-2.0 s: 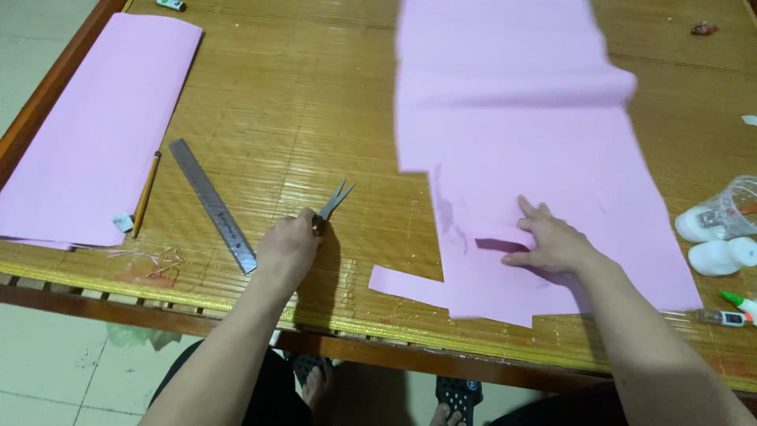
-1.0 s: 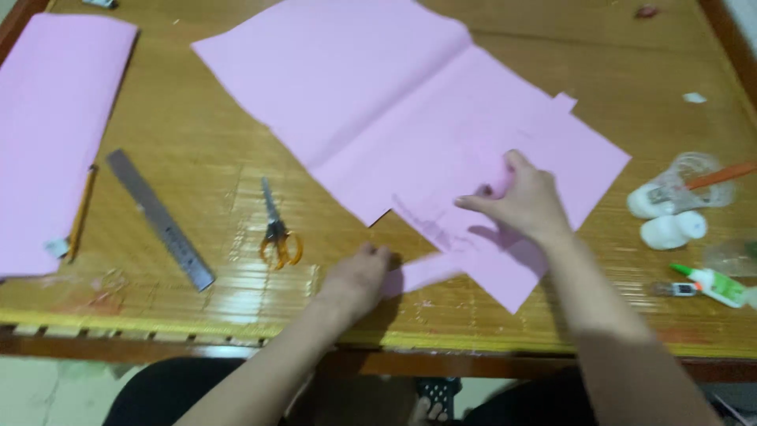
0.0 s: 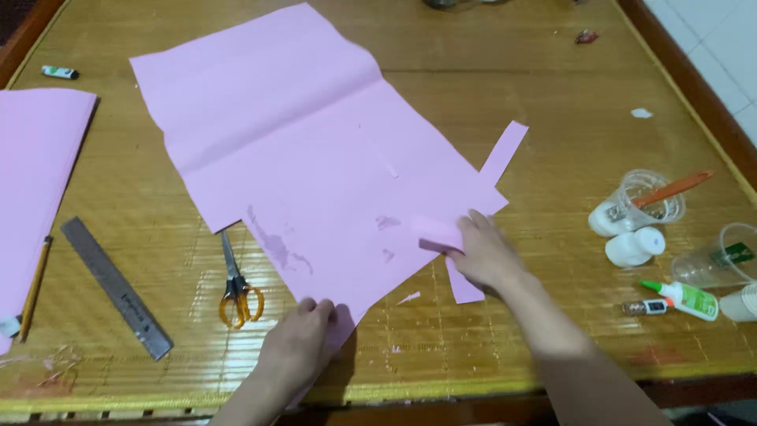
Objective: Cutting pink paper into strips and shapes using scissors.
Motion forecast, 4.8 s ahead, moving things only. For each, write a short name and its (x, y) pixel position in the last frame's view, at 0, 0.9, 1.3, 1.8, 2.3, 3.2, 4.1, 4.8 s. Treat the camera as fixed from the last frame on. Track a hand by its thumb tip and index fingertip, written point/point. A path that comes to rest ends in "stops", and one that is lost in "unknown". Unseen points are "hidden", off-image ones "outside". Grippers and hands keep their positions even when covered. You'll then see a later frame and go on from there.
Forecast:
large creased pink paper sheet: (313, 154) (259, 134) (267, 159) (281, 156) stops
bunch of pink paper strips: (450, 246) (462, 236) (503, 266) (507, 261) (576, 231) (375, 260) (374, 279) (376, 265)
left hand: (339, 329)/(330, 323) (256, 245)/(256, 237) (261, 270)/(286, 215) (341, 317)/(333, 298) (336, 319)/(333, 302) (350, 254)/(342, 234) (381, 280)/(351, 243) (367, 252)/(355, 249)
right hand: (447, 253)/(455, 232) (470, 271)/(471, 249) (480, 263)/(512, 234) (497, 268)/(514, 233) (575, 228)/(582, 195) (397, 284)/(400, 210) (406, 224)/(373, 240) (379, 248)/(386, 237)

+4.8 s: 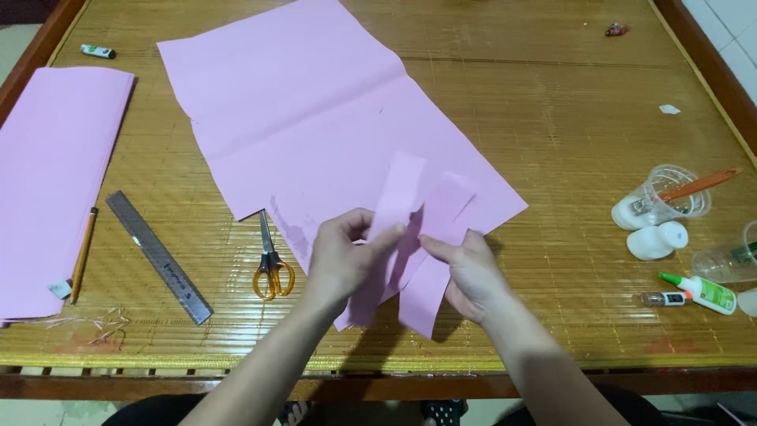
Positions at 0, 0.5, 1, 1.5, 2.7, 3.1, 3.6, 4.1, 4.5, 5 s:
orange-handled scissors: (270, 258) (270, 258) (270, 258) (270, 258) (270, 258) (270, 258) (270, 258) (270, 258) (234, 234) (229, 252)
bunch of pink paper strips: (414, 243) (412, 265) (434, 244) (444, 243) (442, 277) (451, 211) (441, 233) (446, 231) (569, 256) (560, 270)
left hand: (409, 230)/(395, 227) (414, 253)/(390, 237) (421, 246)/(405, 245) (437, 255)/(416, 241) (421, 250)/(419, 257) (419, 239)/(415, 227) (424, 252)/(404, 268) (434, 263)/(424, 255) (287, 254)/(277, 261) (263, 282)/(249, 261)
right hand: (417, 227)/(422, 218) (424, 215)/(411, 229) (447, 196)/(432, 207) (454, 190)/(447, 190) (454, 204)/(408, 236) (434, 220)/(438, 214) (431, 221)/(440, 211) (436, 237)/(445, 214) (560, 256)/(580, 230) (396, 272)/(423, 233)

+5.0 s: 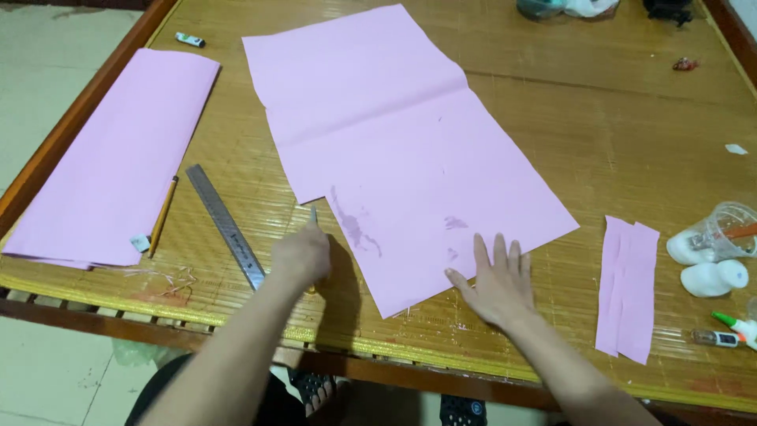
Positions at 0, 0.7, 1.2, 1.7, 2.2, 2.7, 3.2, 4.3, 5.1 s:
large creased pink paper sheet: (390, 144) (409, 137) (414, 155) (431, 160) (446, 175) (455, 174) (455, 173) (459, 174) (453, 169)
orange-handled scissors: (313, 227) (346, 220) (340, 219) (333, 215) (365, 241) (359, 243) (363, 244) (357, 240) (341, 231)
left hand: (320, 264)/(309, 243) (353, 243)/(342, 204) (340, 237)/(332, 202) (334, 235)/(326, 200) (358, 264)/(355, 250) (344, 270)/(343, 254) (345, 270)/(346, 255) (348, 262)/(341, 249) (329, 251)/(324, 242)
right hand: (449, 271)/(477, 238) (464, 281)/(472, 243) (528, 265)/(519, 232) (460, 268)/(469, 267) (437, 288)/(434, 262) (482, 267)/(491, 241) (511, 274)/(561, 241) (450, 284)/(445, 261) (507, 267)/(543, 246)

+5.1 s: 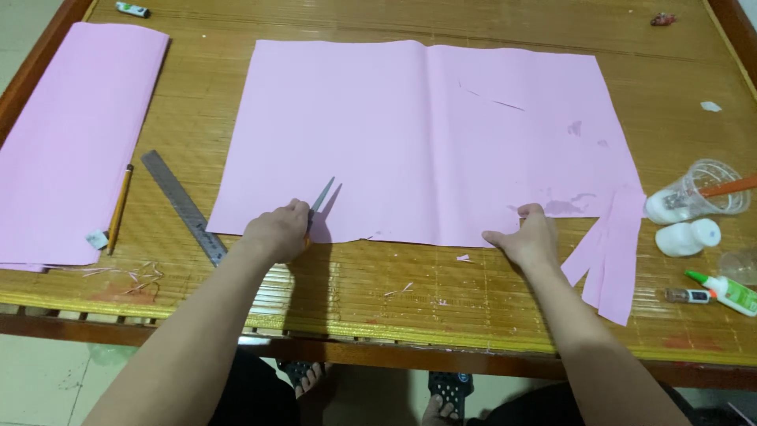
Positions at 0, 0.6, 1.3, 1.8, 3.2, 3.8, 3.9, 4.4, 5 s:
large creased pink paper sheet: (428, 140) (430, 142) (379, 145) (399, 125) (373, 135) (370, 137) (370, 136) (380, 137) (385, 146)
orange-handled scissors: (313, 212) (310, 208) (269, 215) (296, 202) (257, 207) (254, 208) (262, 206) (335, 290) (345, 280)
left hand: (303, 234)/(298, 225) (301, 231)/(292, 223) (268, 233)/(255, 228) (292, 224)/(283, 215) (250, 227)/(246, 218) (252, 235)/(245, 220) (271, 238)/(260, 226) (351, 301)/(351, 295) (376, 301)/(375, 287)
right hand: (486, 238)/(522, 214) (488, 240)/(521, 219) (458, 213)/(476, 188) (503, 198)/(534, 152) (405, 223)/(422, 227) (341, 228)/(361, 231) (342, 227)/(363, 231) (358, 228)/(366, 230) (365, 233)/(372, 240)

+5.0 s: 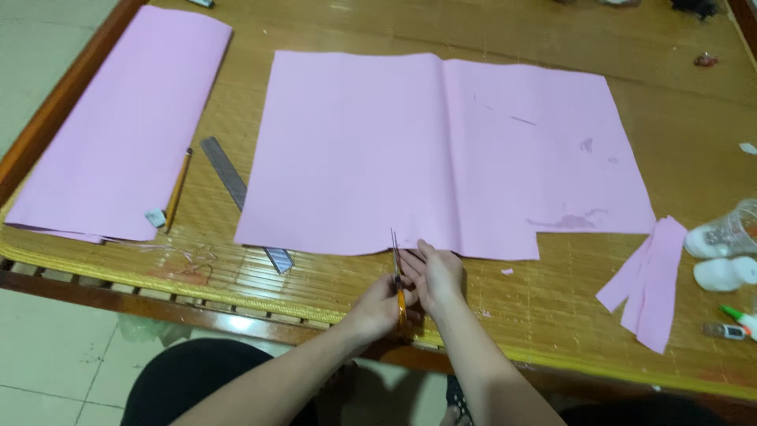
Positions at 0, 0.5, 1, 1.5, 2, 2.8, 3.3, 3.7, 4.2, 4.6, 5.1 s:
orange-handled scissors: (399, 282) (403, 287) (393, 288) (393, 292) (394, 292) (390, 292) (392, 291) (390, 289) (384, 281) (379, 262) (381, 260)
left hand: (432, 305)/(425, 292) (417, 308)/(421, 296) (415, 300)/(410, 297) (414, 310)/(410, 302) (413, 311)/(410, 303) (417, 312)/(413, 304) (417, 314)/(414, 306) (417, 312)/(413, 305) (406, 299)/(402, 293) (399, 280)/(395, 278) (402, 277)/(396, 276)
right hand: (418, 238)/(421, 245) (424, 250)/(430, 256) (403, 256)/(413, 261) (398, 254)/(416, 258) (408, 254)/(425, 260) (393, 249)/(410, 256) (393, 250)/(410, 259) (392, 247)/(409, 258) (390, 238)/(401, 249) (389, 228)/(394, 236) (390, 230)/(398, 238)

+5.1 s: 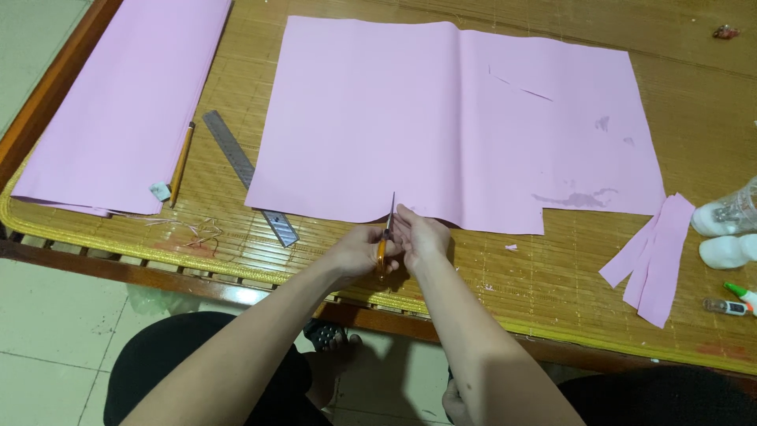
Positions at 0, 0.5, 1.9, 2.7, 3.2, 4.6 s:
large creased pink paper sheet: (457, 124) (458, 127) (459, 131) (477, 157) (472, 136) (420, 125)
orange-handled scissors: (387, 234) (386, 234) (393, 235) (394, 218) (335, 187) (313, 157)
left hand: (407, 251)/(401, 250) (407, 251)/(399, 248) (412, 261)/(407, 258) (385, 243)/(386, 220) (317, 222)/(317, 193) (334, 159)/(315, 172)
right hand: (396, 204)/(404, 213) (396, 206)/(403, 215) (401, 210)/(402, 219) (511, 229)/(502, 239) (549, 249)/(563, 227) (494, 223)/(517, 184)

